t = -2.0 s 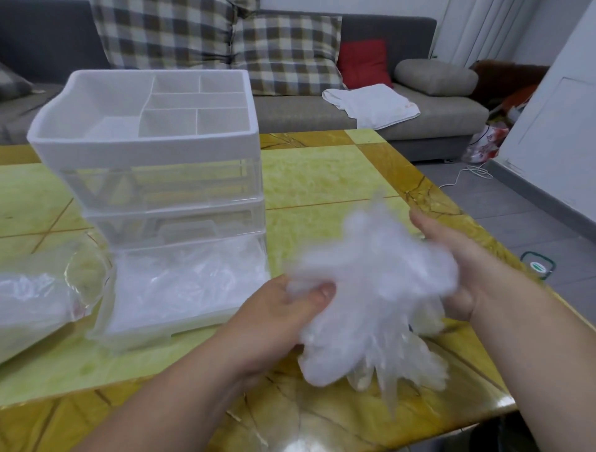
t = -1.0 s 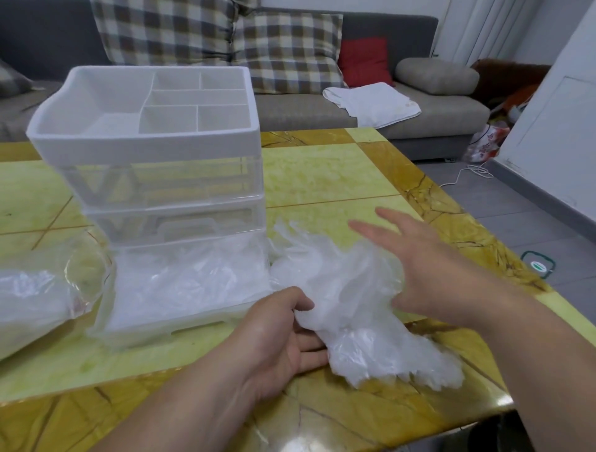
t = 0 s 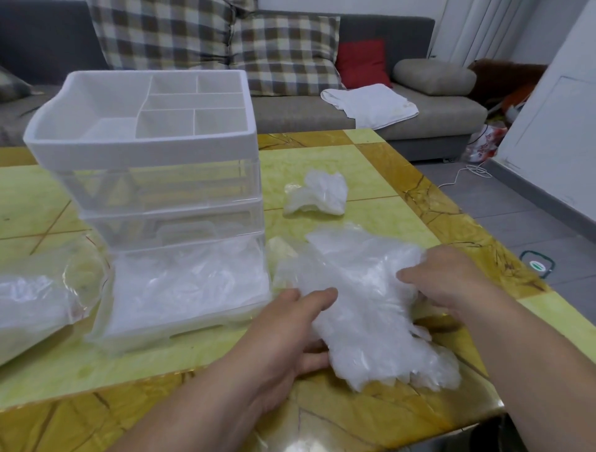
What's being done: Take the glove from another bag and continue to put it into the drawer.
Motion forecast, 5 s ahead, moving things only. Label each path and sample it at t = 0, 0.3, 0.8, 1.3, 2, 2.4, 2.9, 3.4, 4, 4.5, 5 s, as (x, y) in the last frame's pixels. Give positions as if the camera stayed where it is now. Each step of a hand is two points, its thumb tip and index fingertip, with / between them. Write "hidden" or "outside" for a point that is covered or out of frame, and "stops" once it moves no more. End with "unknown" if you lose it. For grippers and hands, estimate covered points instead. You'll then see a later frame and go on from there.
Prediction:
clear plastic glove: (359, 289) (360, 312) (352, 303) (350, 300) (298, 334) (297, 321) (307, 338) (314, 308) (314, 304) (290, 308) (306, 336)
left hand: (338, 292)/(335, 284) (356, 292)/(344, 262) (324, 268)/(338, 282) (311, 258)/(323, 276) (268, 279)/(281, 266) (268, 268)/(278, 258) (273, 285)/(313, 219) (306, 246)/(297, 231) (286, 245)/(282, 264) (260, 223)/(260, 239) (267, 278)/(263, 286)
right hand: (405, 277)/(419, 280) (345, 292)/(345, 255) (365, 283)/(358, 262) (368, 282)/(368, 284) (343, 244)/(347, 235) (329, 293)/(332, 279) (348, 222)/(321, 264) (350, 276)/(343, 261) (416, 228)/(378, 185) (343, 256)/(341, 263) (332, 259)/(329, 272)

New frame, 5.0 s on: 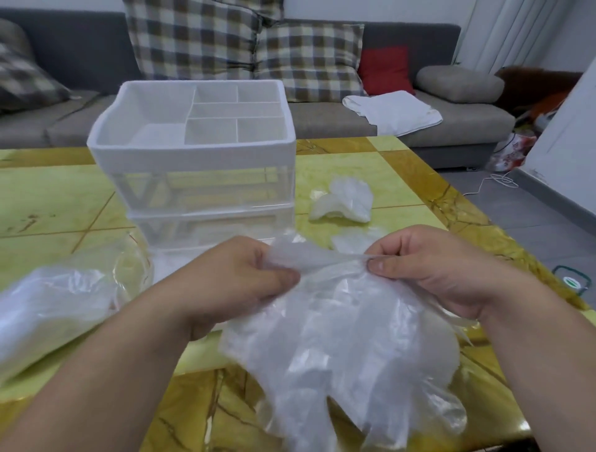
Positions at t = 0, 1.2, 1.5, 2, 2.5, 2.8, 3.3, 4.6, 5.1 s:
clear plastic glove: (340, 340) (203, 280) (197, 279) (220, 254) (227, 268) (229, 279) (231, 276) (229, 283) (219, 278)
left hand: (303, 281)/(297, 289) (139, 261)/(151, 266) (146, 264)/(156, 270) (220, 278)/(231, 276) (220, 291)/(241, 257) (230, 292)/(242, 268) (252, 305)/(240, 260) (198, 283)/(216, 259) (187, 287)/(212, 265)
right hand: (365, 266)/(363, 278) (250, 281)/(227, 263) (218, 272)/(244, 292) (227, 295)/(229, 290) (235, 282)/(243, 282) (228, 288)/(240, 282) (247, 287)/(237, 265) (250, 286)/(244, 270) (233, 298)/(239, 320)

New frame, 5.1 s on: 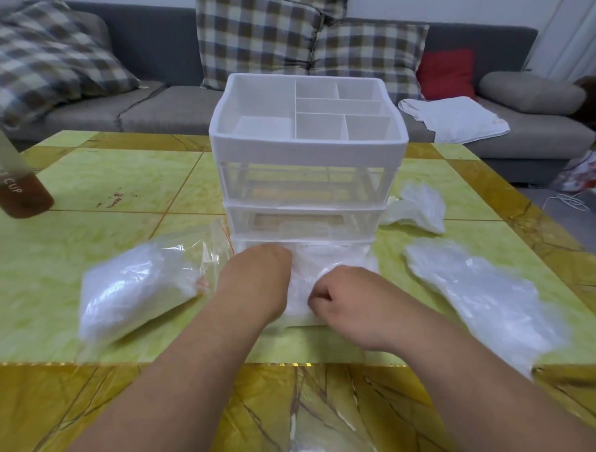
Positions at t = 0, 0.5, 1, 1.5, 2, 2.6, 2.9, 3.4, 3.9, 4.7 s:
clear plastic glove: (305, 275) (327, 274) (284, 274) (284, 274) (284, 274) hidden hidden hidden hidden hidden
clear plastic glove: (416, 207) (416, 207) (416, 207) (416, 207) (413, 204) (437, 260) (410, 267) (418, 251) (434, 328) (425, 310)
left hand: (267, 279)/(288, 261) (290, 263)/(304, 243) (321, 286)/(316, 297) (384, 244)/(392, 221) (373, 238)/(383, 222) (400, 266)/(409, 279) (375, 278)/(362, 268) (385, 292)/(382, 260) (418, 268)/(414, 280) (395, 306)/(403, 275)
right hand: (321, 297)/(328, 321) (355, 279)/(362, 282) (363, 278)/(351, 284) (448, 229)/(455, 219) (439, 219)/(436, 224) (438, 286)/(416, 282) (467, 265)/(422, 258) (446, 281)/(422, 266) (451, 270)/(461, 271) (459, 281)/(418, 254)

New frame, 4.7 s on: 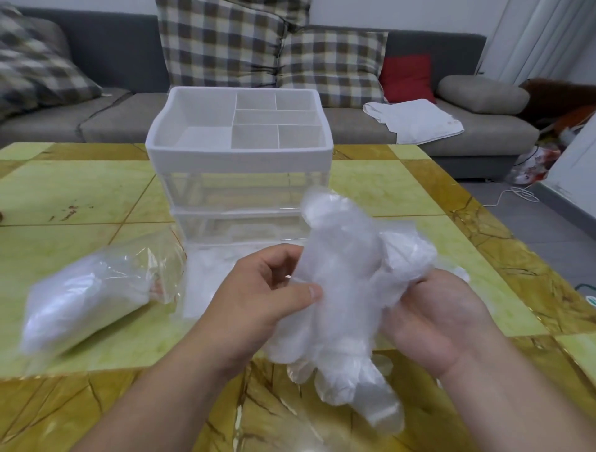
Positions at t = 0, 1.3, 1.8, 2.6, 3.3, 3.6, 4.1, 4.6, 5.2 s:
clear plastic glove: (345, 298) (309, 303) (320, 285) (235, 261) (241, 254) (242, 239) (242, 253) (239, 262) (253, 257)
left hand: (315, 296)/(326, 269) (283, 239)/(288, 259) (262, 216)/(271, 233) (194, 237)/(200, 259) (205, 239)/(215, 245) (203, 229)/(215, 231) (189, 236)/(194, 258) (180, 240)/(175, 216) (245, 280)/(252, 263)
right hand: (377, 270)/(346, 250) (346, 267)/(355, 221) (363, 259)/(361, 246) (234, 289)/(236, 256) (211, 289)/(244, 243) (283, 287)/(270, 280) (280, 292)/(255, 283) (275, 293)/(248, 297) (248, 277)/(270, 298)

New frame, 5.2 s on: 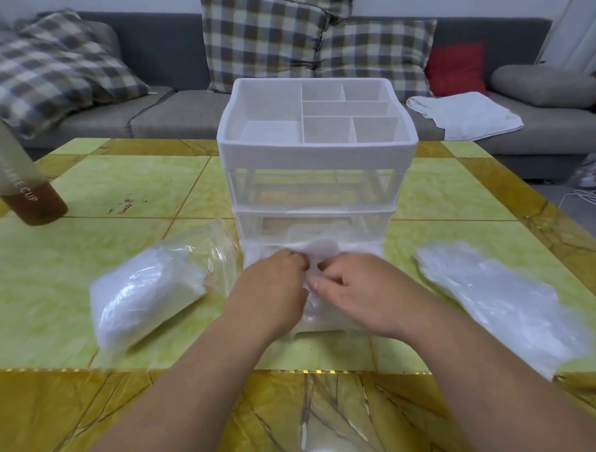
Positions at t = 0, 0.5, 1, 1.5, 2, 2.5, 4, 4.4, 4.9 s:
clear plastic glove: (317, 261) (317, 269) (314, 278) (319, 276) (317, 275) (319, 272) (332, 278) (310, 280) (310, 280)
clear plastic drawer: (317, 312) (317, 312) (317, 312) (317, 312) (317, 312) (317, 312) (328, 296) (313, 293) (310, 293)
left hand: (301, 284)/(308, 266) (324, 299)/(319, 270) (325, 300)/(313, 266) (324, 300)/(315, 273) (325, 301)/(309, 256) (338, 301)/(306, 270) (325, 306)/(318, 268) (252, 277)/(278, 258) (262, 285)/(269, 279)
right hand: (311, 282)/(336, 308) (328, 300)/(321, 276) (324, 289)/(294, 283) (316, 297)/(313, 273) (316, 303)/(311, 266) (343, 286)/(338, 291) (367, 320)/(342, 324) (371, 314)/(369, 320) (368, 315)/(371, 321)

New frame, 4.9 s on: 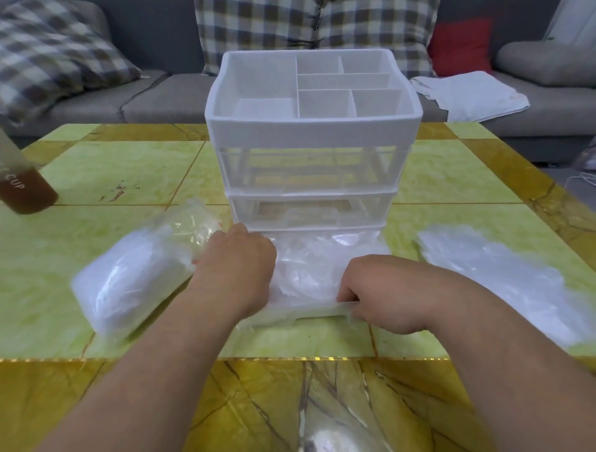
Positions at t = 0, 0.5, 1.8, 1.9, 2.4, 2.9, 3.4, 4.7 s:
clear plastic drawer: (307, 280) (323, 277) (319, 252) (319, 250) (312, 250) (310, 248) (323, 245) (327, 278)
white plastic drawer organizer: (312, 144) (312, 144) (312, 144) (312, 144) (312, 144) (312, 144) (312, 144) (324, 166)
left hand: (259, 272)/(266, 266) (332, 279)/(352, 269) (307, 278)/(337, 254) (306, 277)/(334, 255) (312, 276)/(281, 237) (295, 267)/(271, 233) (326, 276)/(317, 224) (311, 299)/(278, 260)
right hand: (368, 301)/(371, 307) (361, 304)/(364, 319) (358, 278)/(338, 257) (357, 275)/(340, 254) (344, 266)/(335, 256) (340, 262)/(332, 240) (363, 266)/(349, 244) (379, 272)/(378, 231)

